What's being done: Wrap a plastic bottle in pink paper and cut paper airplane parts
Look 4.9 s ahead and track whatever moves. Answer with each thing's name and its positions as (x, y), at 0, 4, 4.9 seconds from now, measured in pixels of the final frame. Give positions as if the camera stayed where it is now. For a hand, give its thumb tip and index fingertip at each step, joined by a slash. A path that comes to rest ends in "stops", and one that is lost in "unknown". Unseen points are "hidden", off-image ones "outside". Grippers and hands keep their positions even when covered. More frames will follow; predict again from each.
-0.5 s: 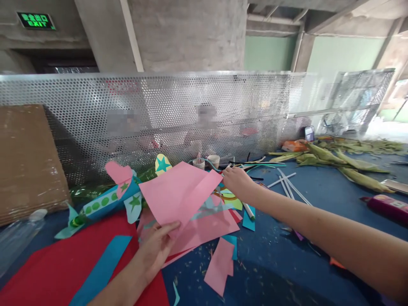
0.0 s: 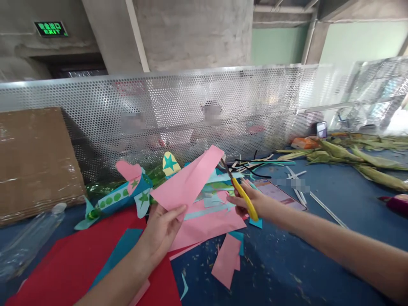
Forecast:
pink paper sheet with folded edge: (188, 183) (159, 185) (164, 180)
scissors with red and yellow handles: (238, 188) (225, 241) (227, 238)
left hand: (187, 202)/(178, 184) (188, 194)/(185, 189) (190, 196)/(189, 190)
right hand: (224, 192)/(229, 196) (235, 230)/(221, 276) (242, 228)/(221, 276)

